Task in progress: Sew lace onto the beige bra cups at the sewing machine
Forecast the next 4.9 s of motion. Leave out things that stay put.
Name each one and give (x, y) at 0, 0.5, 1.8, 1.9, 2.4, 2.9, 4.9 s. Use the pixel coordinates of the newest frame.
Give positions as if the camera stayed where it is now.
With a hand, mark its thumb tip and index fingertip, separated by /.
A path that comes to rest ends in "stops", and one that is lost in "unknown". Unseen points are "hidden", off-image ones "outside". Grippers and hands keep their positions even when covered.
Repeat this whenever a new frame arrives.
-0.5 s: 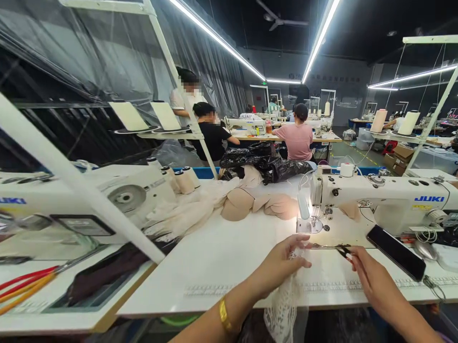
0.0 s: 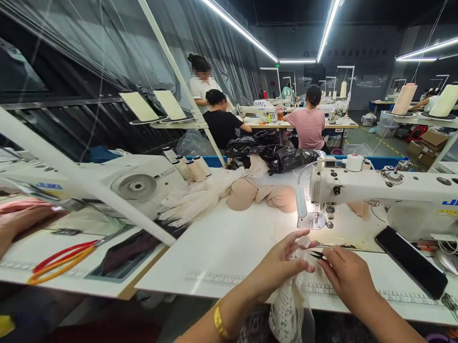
orange thread snips: (322, 257) (346, 253) (369, 247) stops
cream lace piece: (302, 253) (298, 243) (302, 270) (302, 269) (295, 268) (295, 284) (277, 227)
cream lace piece: (286, 310) (243, 265) (221, 232) stops
beige bra cup: hidden hidden hidden hidden (264, 197) (292, 270) hidden
left hand: (313, 265)/(311, 233) (257, 228)/(261, 210) (264, 205)/(268, 190) (265, 201)/(266, 192) (254, 194)/(256, 194) (286, 270)/(285, 259) (303, 237)/(304, 245)
right hand: (323, 258)/(323, 257) (345, 258)/(345, 256) (308, 239)/(311, 248) (311, 239)/(312, 249) (308, 239)/(312, 246) (299, 257)/(305, 257) (325, 243)/(312, 242)

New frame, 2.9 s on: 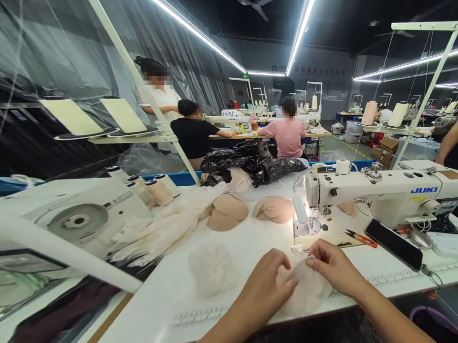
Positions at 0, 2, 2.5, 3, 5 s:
cream lace piece: (306, 291) (274, 239) (276, 236) (278, 224) (305, 231)
left hand: (293, 279)/(289, 269) (303, 244)/(304, 252) (303, 241)/(300, 250) (308, 234)/(301, 237) unknown
right hand: (305, 263)/(310, 262) (324, 245)/(311, 247) (323, 243)/(314, 248) (320, 237)/(312, 239) (322, 237)/(312, 237)

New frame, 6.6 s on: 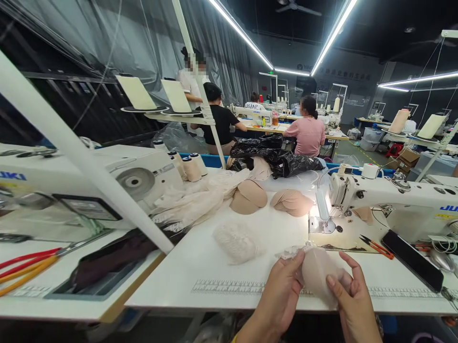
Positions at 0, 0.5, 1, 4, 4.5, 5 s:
cream lace piece: (297, 255) (297, 254) (297, 254) (325, 258) (325, 252) (325, 242)
left hand: (310, 250)/(311, 253) (314, 250)/(316, 247) (317, 252)/(321, 252) (315, 240)/(312, 245) (313, 237)/(317, 241) (313, 231)/(317, 233)
right hand: (331, 273)/(340, 253) (334, 271)/(339, 251) (333, 271)/(342, 248) (341, 238)/(328, 235) (339, 239)/(333, 246) (341, 230)/(334, 231)

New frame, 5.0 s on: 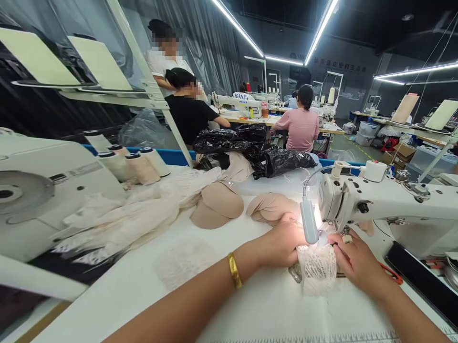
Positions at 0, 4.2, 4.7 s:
cream lace piece: (317, 265) (314, 249) (317, 247)

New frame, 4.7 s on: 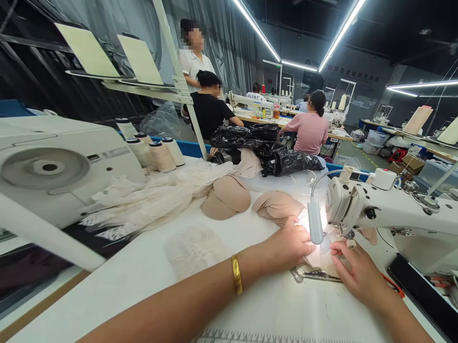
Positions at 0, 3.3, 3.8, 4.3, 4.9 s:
cream lace piece: (318, 250) hidden hidden outside (271, 326)

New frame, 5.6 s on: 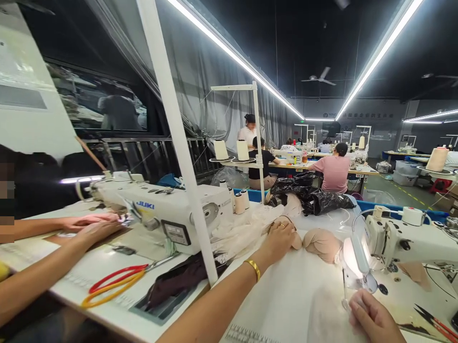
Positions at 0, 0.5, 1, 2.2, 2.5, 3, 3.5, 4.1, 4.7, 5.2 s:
cream lace piece: (333, 319) (339, 331) outside (339, 277) (343, 278) (344, 272) (360, 293) stops
beige bra cup: (288, 233) (317, 264) (334, 293) hidden hidden hidden hidden hidden hidden hidden
left hand: (291, 240)/(296, 239) (319, 265)/(314, 267) (334, 290)/(325, 299) (327, 291)/(327, 302) (338, 310)/(332, 308) (353, 304)/(345, 307) (356, 293)/(352, 303) (356, 296)/(357, 304) stops
right hand: (352, 299)/(352, 317) (354, 293)/(357, 310) (351, 300)/(355, 310) (355, 299)/(350, 306) unknown

